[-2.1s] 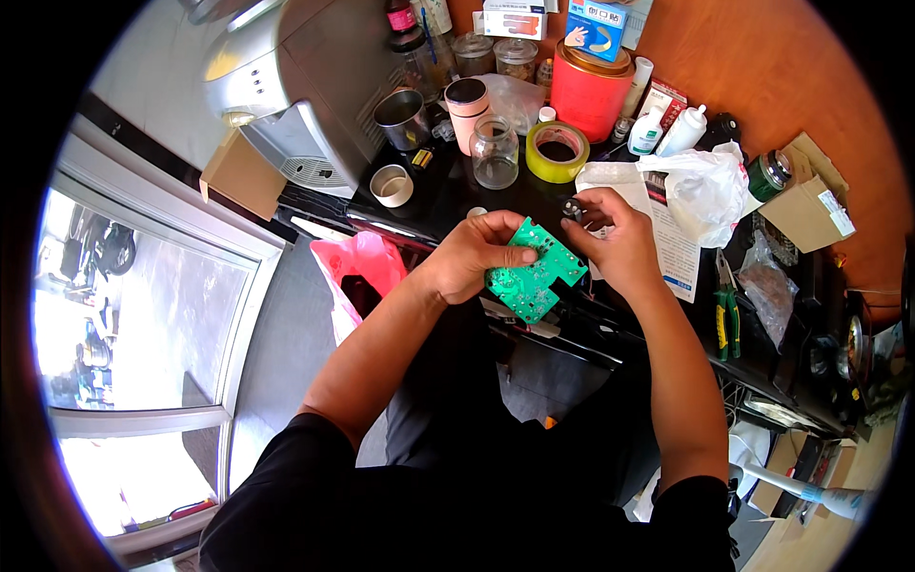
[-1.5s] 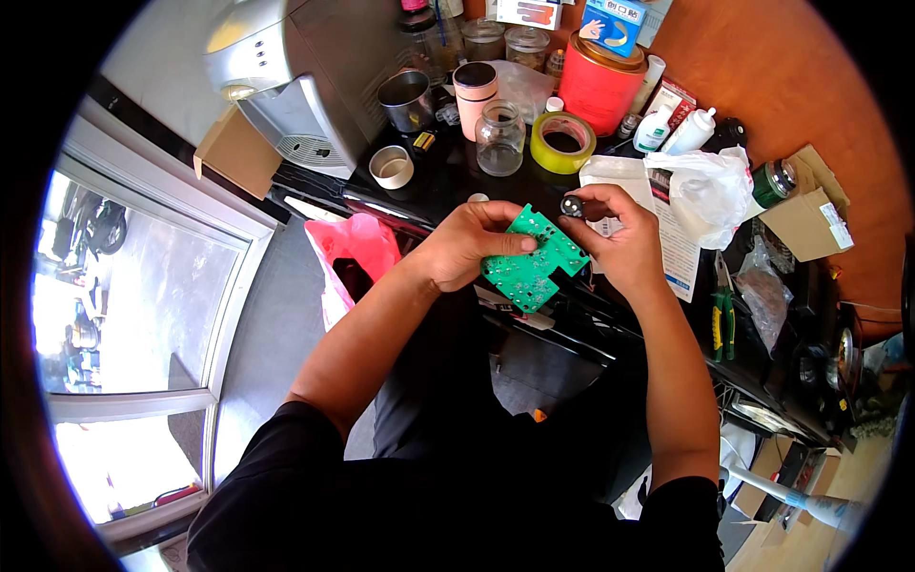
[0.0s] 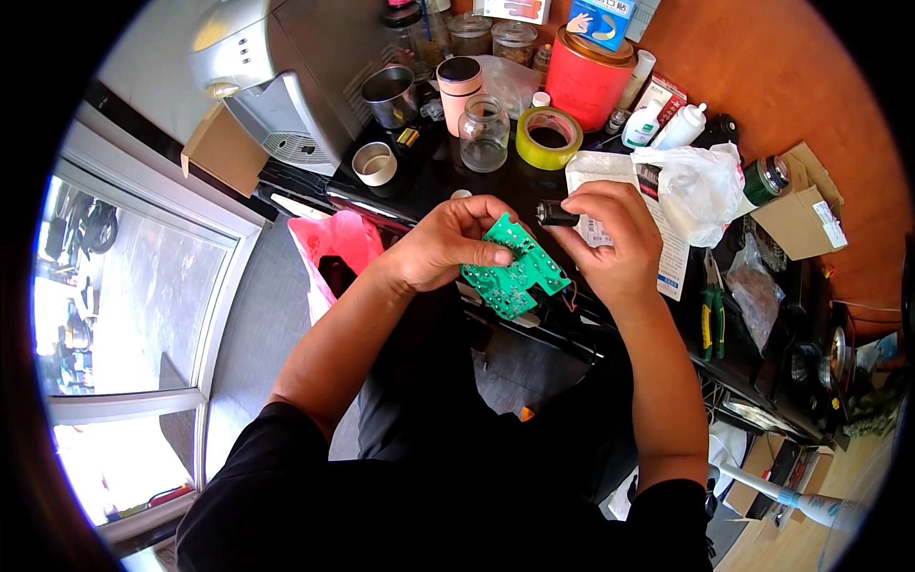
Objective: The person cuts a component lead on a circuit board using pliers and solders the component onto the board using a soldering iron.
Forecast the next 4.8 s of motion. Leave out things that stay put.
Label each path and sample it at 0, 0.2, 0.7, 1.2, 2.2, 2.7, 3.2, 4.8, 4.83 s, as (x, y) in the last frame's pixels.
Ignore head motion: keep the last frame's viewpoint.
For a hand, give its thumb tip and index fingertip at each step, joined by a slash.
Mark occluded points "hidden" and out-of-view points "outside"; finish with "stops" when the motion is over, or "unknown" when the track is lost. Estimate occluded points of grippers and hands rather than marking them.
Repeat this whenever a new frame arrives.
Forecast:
green circuit board: (513, 267) (511, 267) (508, 276) (507, 271) (506, 269) (485, 289) (442, 299) stops
black cylindrical capacitor: (558, 214) (558, 214) (564, 220) (556, 219) (544, 228) (520, 259) (498, 271) stops
left hand: (505, 259)/(515, 226) (506, 256)/(518, 223) (500, 267)/(509, 234) (501, 259)/(516, 225) (504, 260)/(509, 229) (465, 271)/(473, 241) (445, 254)/(446, 240) (474, 248)/(465, 224) (473, 248)/(466, 224)
right hand: (557, 226)/(573, 205) (557, 227)/(575, 203) (563, 226)/(582, 213) (554, 235)/(568, 207) (545, 248)/(545, 211) (522, 273)/(527, 236) (511, 289)/(513, 253) stops

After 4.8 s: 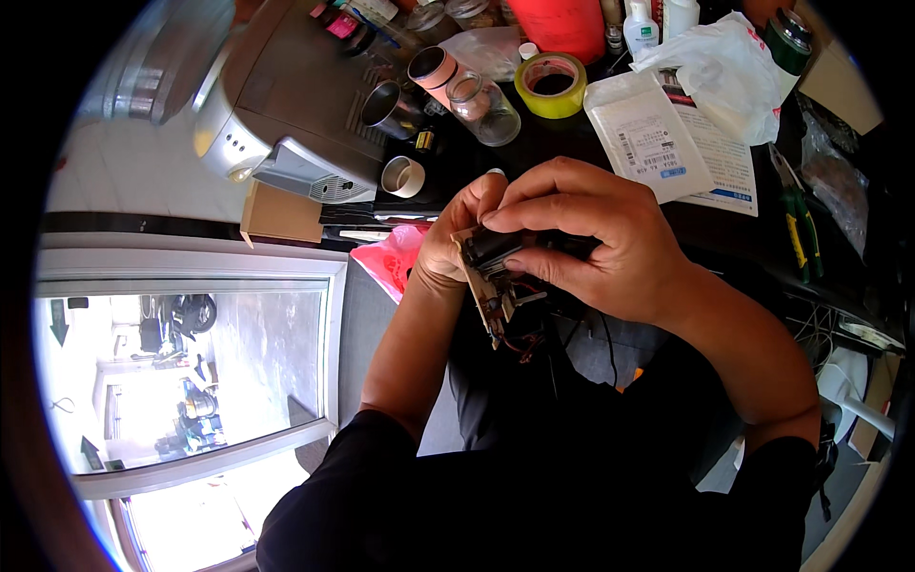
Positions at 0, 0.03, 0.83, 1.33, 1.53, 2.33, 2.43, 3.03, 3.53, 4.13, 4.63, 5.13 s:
green circuit board: (480, 289) (481, 289) (478, 283) (479, 275) (496, 260) (534, 223) (534, 219) (540, 218) (536, 219) (548, 219) stops
black cylindrical capacitor: (497, 245) (497, 244) (498, 236) (499, 232) (510, 216) (558, 169) (553, 164) (546, 162) (541, 163) hidden hidden hidden
left hand: (487, 230)/(485, 206) (485, 231)/(484, 207) (489, 223)/(484, 201) (488, 215)/(489, 192) (484, 230)/(507, 181) (526, 199)/(530, 166) (528, 198)/(530, 165) (543, 212)/(533, 163) (540, 207)/(523, 164) (541, 193)/(536, 168) (537, 189)/(530, 175) (539, 183)/(535, 178)
right hand: (520, 264)/(498, 222) (520, 264)/(498, 223) (525, 252)/(508, 212) (525, 250)/(512, 208) (535, 235)/(524, 191) (572, 191)/(555, 155) (575, 178)/(552, 145) (566, 199)/(551, 146) (559, 190)/(550, 151) (563, 175)/(568, 158) (561, 170)/(567, 161) (559, 166)/(568, 170)

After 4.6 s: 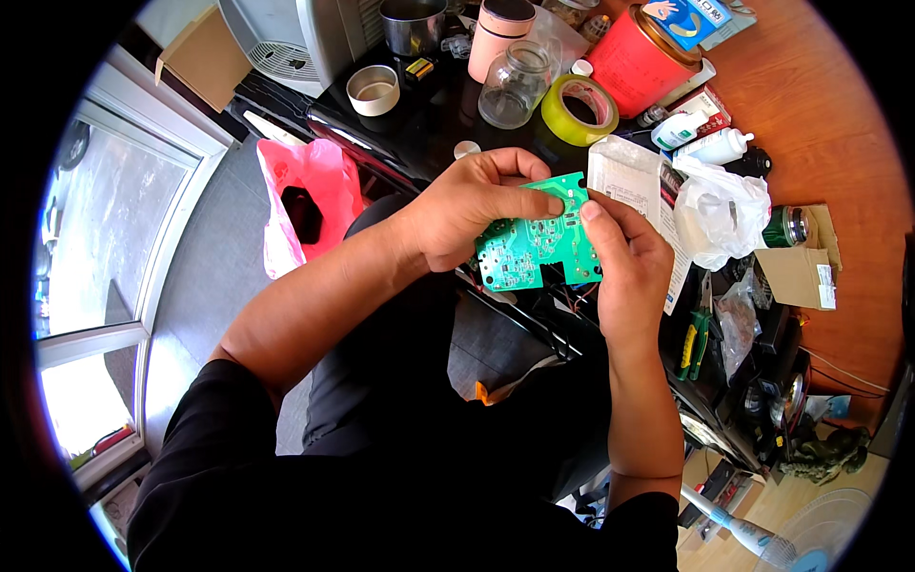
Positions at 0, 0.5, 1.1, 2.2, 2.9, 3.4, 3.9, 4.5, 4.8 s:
green circuit board: (540, 236) (539, 236) (544, 237) (535, 226) (542, 242) (487, 223) (466, 217) (461, 233) (454, 274)
black cylindrical capacitor: hidden hidden (586, 189) (576, 200) (580, 196) (555, 187) (570, 209) (565, 230) (546, 262)
left hand: (552, 207)/(549, 188) (554, 201)/(546, 192) (553, 223)/(549, 194) (541, 241)/(542, 209) (533, 219)/(536, 177) (484, 164)/(526, 155) (480, 152)/(549, 203) (472, 197)/(496, 185) (460, 231)/(495, 210)
right hand: (588, 207)/(583, 197) (588, 203)/(579, 204) (584, 225)/(595, 181) (581, 241)/(596, 175) (598, 238)/(597, 183) (580, 221)/(584, 182) (571, 246)/(589, 197) (565, 264)/(593, 214) (542, 296)/(579, 248)

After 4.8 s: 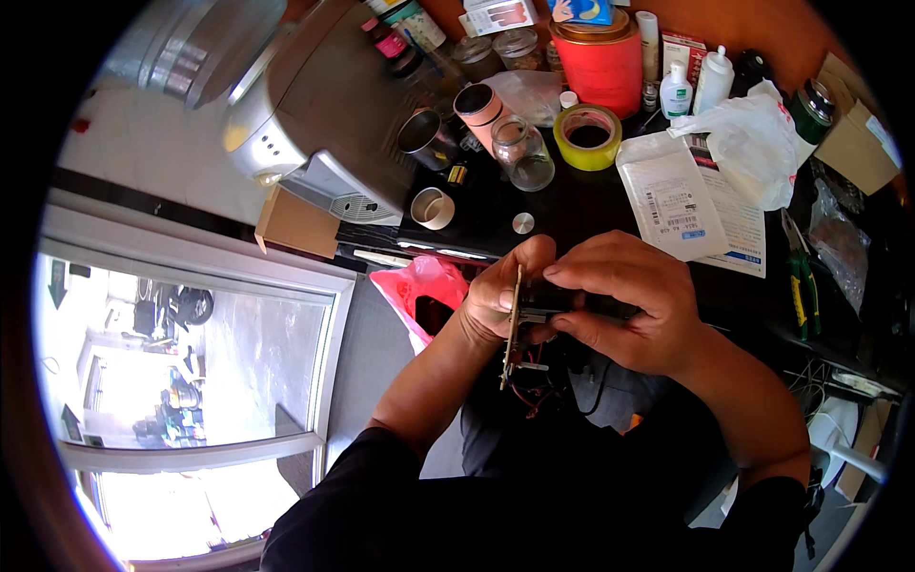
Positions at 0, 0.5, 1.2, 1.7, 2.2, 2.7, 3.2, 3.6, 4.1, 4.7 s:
green circuit board: (512, 326) (533, 323) (543, 322) (525, 299) (531, 293) (545, 295) (580, 277) (581, 312) stops
black cylindrical capacitor: (546, 295) (564, 287) (580, 284) (554, 267) (562, 266) (574, 253) (594, 231) (622, 275) stops
left hand: (498, 296)/(530, 267) (520, 298)/(546, 267) (537, 295)/(556, 265) (509, 249)/(540, 244) (516, 247)/(543, 248) (525, 245)/(553, 232) (569, 255)/(558, 235) (590, 291)/(583, 266) (592, 286)/(589, 265) (584, 277)/(592, 270)
right hand: (565, 320)/(557, 275) (574, 308)/(565, 265) (580, 302)/(572, 262) (564, 289)/(565, 248) (570, 288)/(574, 244) (578, 276)/(576, 228) (598, 247)/(615, 231) (598, 320)/(636, 275) (611, 322)/(659, 292) (603, 313)/(653, 293)

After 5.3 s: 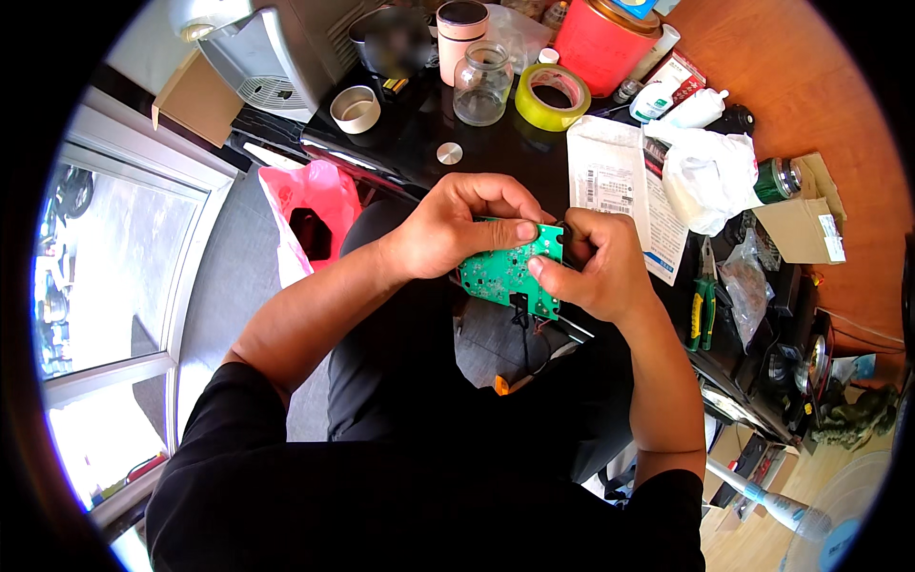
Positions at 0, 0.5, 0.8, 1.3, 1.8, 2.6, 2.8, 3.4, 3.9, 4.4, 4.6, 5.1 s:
green circuit board: (513, 267) (517, 266) (524, 266) (521, 267) (537, 257) (525, 251) (524, 251) (519, 249) stops
black cylindrical capacitor: (566, 233) (567, 227) (569, 232) (565, 236) (595, 227) (578, 222) (574, 218) (569, 209) (568, 208) (559, 196) (561, 194) hidden
left hand: (531, 231)/(540, 224) (531, 228)/(544, 219) (531, 235)/(543, 226) (526, 243)/(539, 233) (544, 227)/(552, 214) (541, 216)/(556, 203) (536, 214)/(553, 202) (532, 204)/(552, 197) (533, 214)/(550, 201) (531, 214)/(547, 198) (532, 212)/(547, 198) (533, 198)/(545, 191)
right hand: (538, 272)/(589, 264) (542, 267)/(599, 260) (544, 269)/(607, 258) (545, 270)/(606, 260) (561, 244)/(598, 234) (549, 248)/(593, 244) (546, 248)/(588, 243) (541, 242)/(587, 242) (552, 239)/(579, 240) (555, 235)/(571, 229) (556, 236)/(574, 230) (559, 226)/(570, 234)

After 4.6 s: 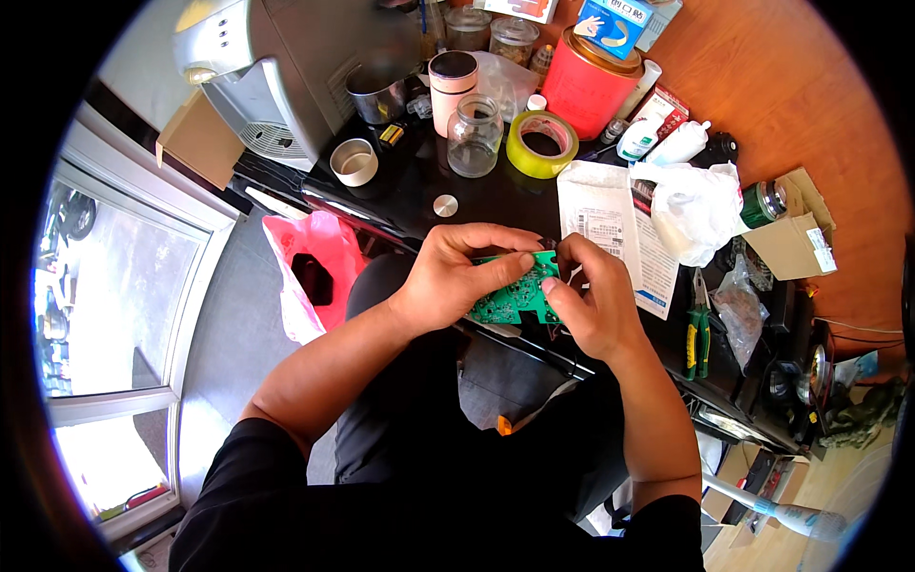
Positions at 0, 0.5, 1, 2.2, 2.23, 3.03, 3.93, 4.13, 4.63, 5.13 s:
green circuit board: (515, 290) (515, 292) (517, 292) (519, 286) (520, 287) (522, 288) (524, 285) (522, 284) (515, 281) (488, 282)
left hand: (523, 264)/(537, 249) (524, 251)/(535, 243) (521, 246)/(533, 240) (529, 274)/(538, 248) (529, 274)/(538, 248) (530, 276)/(538, 251) (518, 242)/(531, 230) (514, 235)/(529, 225) (508, 228)/(527, 220) (495, 222)/(526, 235)
right hand: (547, 286)/(564, 278) (549, 276)/(560, 282) (550, 271)/(564, 283) (551, 287)/(566, 271) (551, 288)/(566, 270) (551, 286)/(565, 270) (563, 251)/(561, 242) (560, 252)/(554, 225) (545, 259)/(548, 225) (529, 276)/(548, 239)

